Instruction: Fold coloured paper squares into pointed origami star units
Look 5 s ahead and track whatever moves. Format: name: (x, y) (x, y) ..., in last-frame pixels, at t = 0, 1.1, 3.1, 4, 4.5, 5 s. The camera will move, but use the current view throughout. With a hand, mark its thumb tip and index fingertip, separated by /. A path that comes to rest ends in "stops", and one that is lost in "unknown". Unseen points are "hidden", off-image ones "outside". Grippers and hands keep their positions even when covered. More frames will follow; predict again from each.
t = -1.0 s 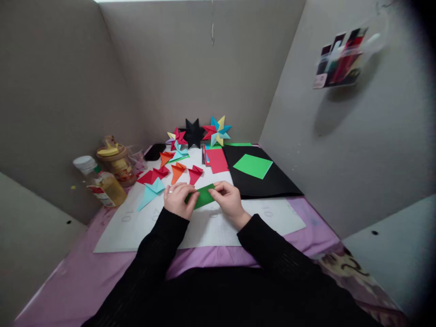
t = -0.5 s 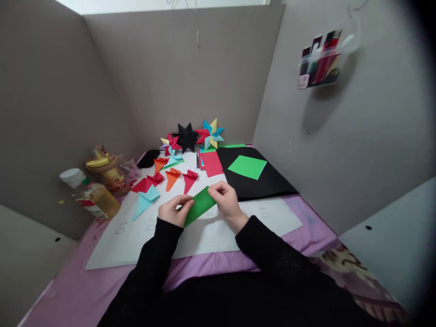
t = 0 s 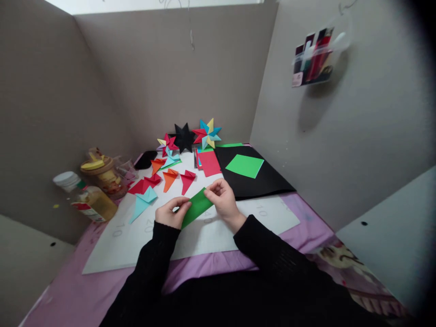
left hand: (189, 202)/(188, 201) (182, 202)/(179, 195) (181, 205)/(192, 203) (182, 208)/(192, 202) (178, 225)/(192, 200) (177, 224)/(192, 199)
right hand: (205, 192)/(210, 189) (217, 181)/(218, 185) (203, 191)/(202, 189) (175, 230)/(172, 221) (192, 223)/(188, 216) (214, 200)/(215, 196)

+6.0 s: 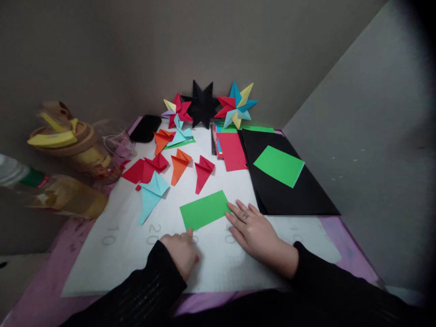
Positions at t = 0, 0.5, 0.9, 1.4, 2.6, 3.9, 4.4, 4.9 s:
red folded origami unit: (204, 172) (204, 172) (204, 139) (197, 141) stops
left hand: (193, 254)/(191, 235) (193, 235)/(189, 235) (202, 234)/(209, 221) (194, 222)/(205, 218) (192, 241)/(188, 222) (176, 235)/(167, 210) (184, 220)/(180, 204) (190, 231)/(202, 223)
right hand: (232, 228)/(225, 216) (213, 197)/(210, 186) (206, 145)/(203, 135) (199, 191)/(191, 183) (210, 232)/(213, 207) (228, 207)/(225, 200) (230, 223)/(217, 218) (231, 223)/(210, 224)

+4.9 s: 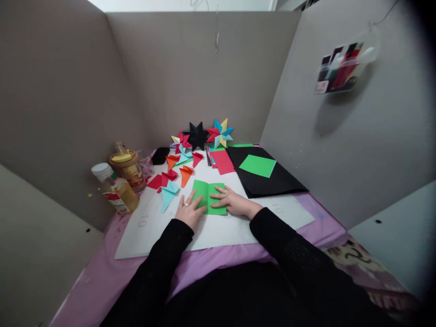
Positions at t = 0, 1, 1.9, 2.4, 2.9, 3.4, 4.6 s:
left hand: (198, 212)/(207, 207) (204, 213)/(210, 212) (207, 217)/(214, 217) (206, 216)/(212, 217) (203, 210)/(208, 203) stops
right hand: (227, 205)/(212, 207) (214, 197)/(215, 200) (216, 199)/(215, 199) (215, 197)/(216, 199) (211, 195)/(211, 199) (210, 194)/(210, 197) (210, 194)/(208, 194)

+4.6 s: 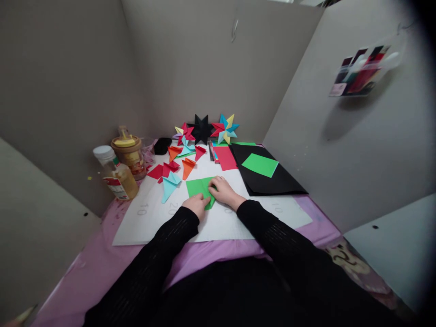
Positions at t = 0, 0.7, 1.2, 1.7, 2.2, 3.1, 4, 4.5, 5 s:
left hand: (202, 206)/(210, 200) (203, 204)/(210, 198) (204, 205)/(206, 201) (198, 210)/(205, 207) (206, 211)/(209, 198) (210, 213)/(208, 201) stops
right hand: (212, 188)/(210, 188) (219, 205)/(211, 207) (217, 198)/(213, 195) (217, 191)/(218, 194) (215, 188)/(214, 191) stops

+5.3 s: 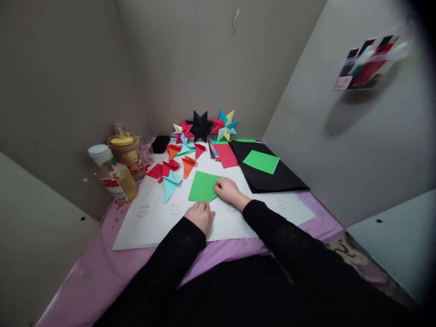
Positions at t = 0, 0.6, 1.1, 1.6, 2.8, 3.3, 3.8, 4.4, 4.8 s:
left hand: (212, 211)/(208, 210) (213, 212)/(211, 202) (213, 212)/(210, 203) (214, 211)/(211, 204) (212, 212)/(213, 203) (194, 208)/(195, 206) (193, 209)/(200, 206) (194, 210)/(200, 206) (195, 209)/(201, 198)
right hand: (217, 186)/(216, 188) (217, 186)/(216, 188) (217, 186)/(216, 188) (216, 186)/(216, 188) (224, 198)/(227, 178) (215, 214)/(210, 195) (222, 209)/(213, 201) (223, 218)/(211, 206) (227, 225)/(213, 212)

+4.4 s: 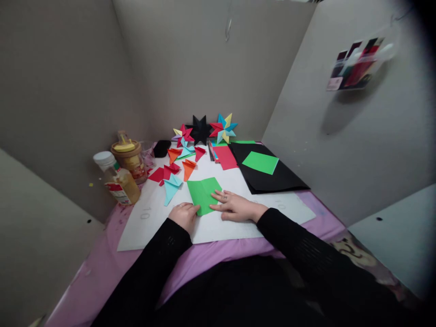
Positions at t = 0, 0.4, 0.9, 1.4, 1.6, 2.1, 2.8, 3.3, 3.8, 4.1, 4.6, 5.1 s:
left hand: (194, 212)/(200, 208) (195, 211)/(201, 200) (208, 217)/(205, 211) (214, 220)/(217, 209) (214, 220)/(217, 210) (215, 221)/(217, 210) (216, 220)/(217, 212) (214, 220)/(218, 212) (214, 224)/(218, 211) stops
right hand: (222, 219)/(211, 208) (226, 225)/(212, 213) (214, 201)/(209, 201) (210, 200)/(210, 193) (212, 194)/(213, 194) (212, 193)/(212, 194) (212, 193)/(212, 194) (212, 192)/(212, 194) (211, 193)/(211, 192) (219, 207)/(214, 208) (227, 197)/(222, 194) (222, 200)/(218, 196)

